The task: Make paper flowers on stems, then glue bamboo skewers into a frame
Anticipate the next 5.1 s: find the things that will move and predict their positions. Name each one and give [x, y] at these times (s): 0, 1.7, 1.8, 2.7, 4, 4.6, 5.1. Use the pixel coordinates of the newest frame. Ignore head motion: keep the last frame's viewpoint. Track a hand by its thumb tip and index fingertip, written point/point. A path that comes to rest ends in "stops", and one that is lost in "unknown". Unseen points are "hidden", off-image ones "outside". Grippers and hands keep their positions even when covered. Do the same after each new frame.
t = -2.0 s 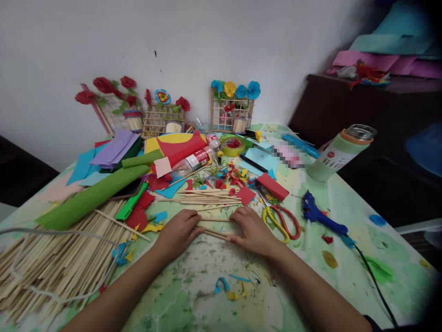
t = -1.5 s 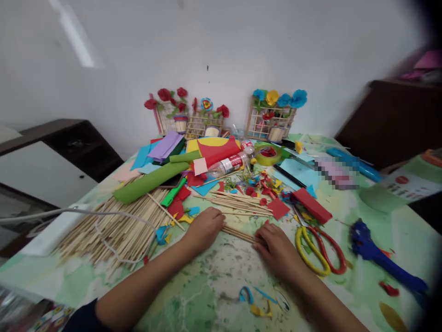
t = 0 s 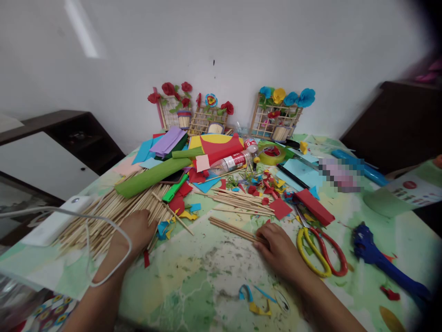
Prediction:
bunch of bamboo skewers: [142, 224] [97, 164] [146, 178] [243, 253] [251, 259] [246, 251] [240, 243]
pair of bamboo skewers: hidden hidden hidden hidden hidden [303, 227] [345, 229]
left hand: [155, 217]/[149, 220] [138, 184]/[128, 185] [168, 186]/[163, 182] [257, 254]/[255, 249] [258, 274]/[257, 267] [248, 240]/[255, 267] [252, 252]/[249, 252]
right hand: [256, 242]/[258, 242] [256, 243]/[259, 242] [256, 243]/[258, 243] [273, 226]/[269, 231] [280, 224]/[279, 226] [298, 213]/[283, 218] [386, 216]/[358, 217]

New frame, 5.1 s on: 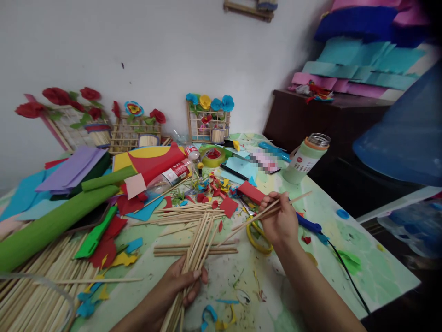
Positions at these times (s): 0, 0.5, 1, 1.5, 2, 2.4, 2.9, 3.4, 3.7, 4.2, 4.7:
bunch of bamboo skewers: [191, 265] [184, 271] [183, 271] [185, 270] [188, 267] [189, 265] [192, 264] [187, 265] [150, 248] [142, 246] [162, 259]
pair of bamboo skewers: [269, 208] [227, 234] [225, 247] [233, 224] [215, 199] [212, 206] [225, 215] [215, 213] [239, 199] [201, 232] hidden
left hand: [204, 268]/[203, 268] [204, 271]/[200, 259] [201, 264]/[197, 258] [205, 267]/[198, 259] [206, 270]/[200, 263] [206, 271]/[202, 262] [205, 275]/[203, 268] [198, 264]/[198, 257] [164, 239]/[162, 235] [154, 235]/[153, 231] [178, 250]/[175, 241]
right hand: [288, 189]/[274, 196] [216, 217]/[215, 225] [207, 226]/[213, 227] [218, 220]/[224, 219] [202, 212]/[205, 210] [198, 222]/[203, 219] [208, 205]/[213, 207] [206, 200]/[205, 210] [226, 188]/[228, 190] [208, 240]/[201, 243] [196, 221]/[194, 226]

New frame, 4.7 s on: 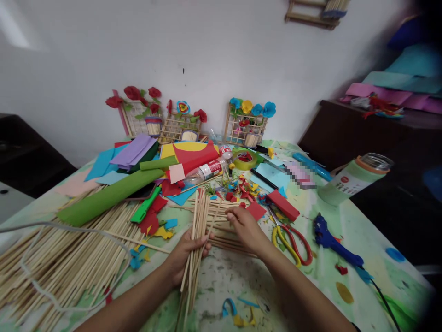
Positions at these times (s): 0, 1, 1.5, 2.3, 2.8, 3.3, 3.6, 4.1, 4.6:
bunch of bamboo skewers: [196, 242] [210, 252] [212, 255] [213, 253] [213, 258] [212, 257] [213, 258] [212, 255] [210, 251]
left hand: [211, 238]/[207, 229] [222, 246]/[219, 244] [225, 258]/[223, 251] [224, 253]/[226, 249] [228, 263]/[227, 252] [228, 262]/[227, 235] [228, 264]/[227, 235] [225, 258]/[227, 235] [221, 253]/[226, 233]
right hand: [228, 217]/[224, 221] [227, 222]/[226, 212] [237, 208]/[240, 210] [238, 207]/[236, 206] [229, 217]/[227, 208] [229, 219]/[228, 217] [229, 216]/[233, 221] [242, 203]/[244, 209] [248, 198]/[250, 199]

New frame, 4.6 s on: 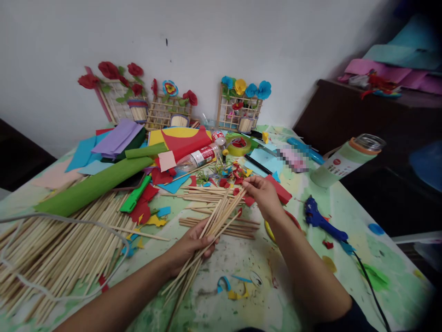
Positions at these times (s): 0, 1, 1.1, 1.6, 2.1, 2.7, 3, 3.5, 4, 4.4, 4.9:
bunch of bamboo skewers: [204, 236] [199, 236] [196, 235] [180, 221] [180, 221] [182, 220] [183, 219] [183, 220] [184, 220] [183, 219] [174, 216]
few bamboo skewers: hidden [225, 214] [240, 204] [233, 210] [231, 227] [237, 237] [235, 237] [233, 238] [233, 238] [239, 230] hidden
left hand: [214, 237]/[220, 218] [209, 234]/[215, 217] [204, 231]/[211, 213] [190, 210]/[188, 203] [190, 209]/[189, 201] [192, 210]/[191, 203] [192, 211]/[192, 204] [192, 210]/[192, 205] [193, 211]/[192, 204] [191, 210]/[189, 203] [181, 202]/[179, 200]
right hand: [241, 183]/[243, 184] [253, 176]/[251, 186] [275, 168]/[270, 179] [226, 210]/[230, 218] [221, 226]/[221, 232] [214, 219]/[217, 217] [216, 210]/[217, 210] [218, 210]/[217, 206] [217, 211]/[219, 203] [224, 200]/[227, 198] [182, 284]/[174, 281]

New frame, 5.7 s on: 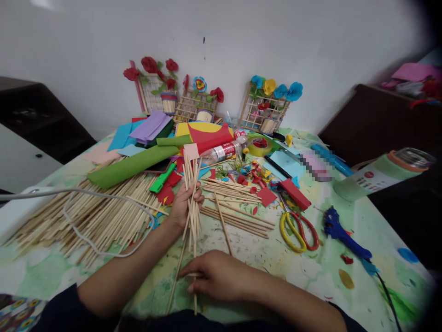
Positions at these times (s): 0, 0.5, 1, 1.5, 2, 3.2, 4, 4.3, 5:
bunch of bamboo skewers: [192, 198] [192, 198] [189, 198] [193, 202] [217, 213] [229, 228] [176, 184] [179, 187] [182, 187]
single bamboo skewer: [224, 231] [224, 231] [224, 231] [224, 231] [224, 231] [224, 231] [224, 231] [212, 238] [223, 228]
left hand: [198, 187]/[195, 182] [198, 186]/[195, 181] [195, 182]/[195, 185] [205, 195]/[202, 192] [227, 214]/[228, 204] [238, 232]/[237, 226] [185, 179]/[182, 180] [187, 180]/[184, 183] [189, 182]/[187, 184]
right hand: [189, 292]/[180, 280] [178, 295]/[169, 292] [165, 282]/[168, 278] [251, 185]/[247, 186] [234, 185]/[231, 181] [359, 163]/[347, 167] [223, 210]/[217, 206] [214, 245]/[222, 240] [230, 238]/[223, 234]

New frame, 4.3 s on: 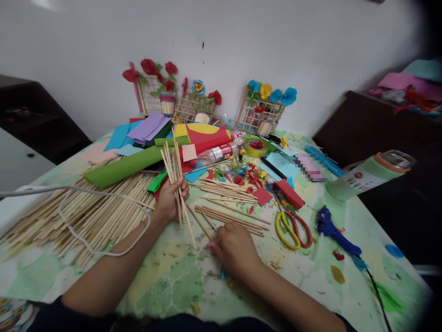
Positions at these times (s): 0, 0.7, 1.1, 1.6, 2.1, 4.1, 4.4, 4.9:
bunch of bamboo skewers: [177, 186] [180, 186] [181, 187] [181, 188] [186, 190] [219, 248] [228, 262] [234, 265]
small row of bamboo skewers: [229, 220] [229, 220] [233, 219] [231, 216] [228, 216] [222, 210] stops
single bamboo skewer: [209, 236] [224, 225] [225, 226] [224, 219] hidden hidden hidden hidden
left hand: [185, 179]/[182, 182] [187, 182]/[185, 183] [189, 183]/[186, 184] [189, 183]/[186, 184] [195, 186]/[193, 184] [211, 270]/[224, 266] [218, 287]/[234, 283] [222, 295]/[235, 289]
right hand: [212, 243]/[219, 239] [226, 237]/[220, 233] [228, 236]/[222, 230] [232, 228]/[234, 204] [221, 229]/[224, 204] [143, 232]/[145, 230] [155, 215]/[169, 222] [146, 230]/[144, 230]

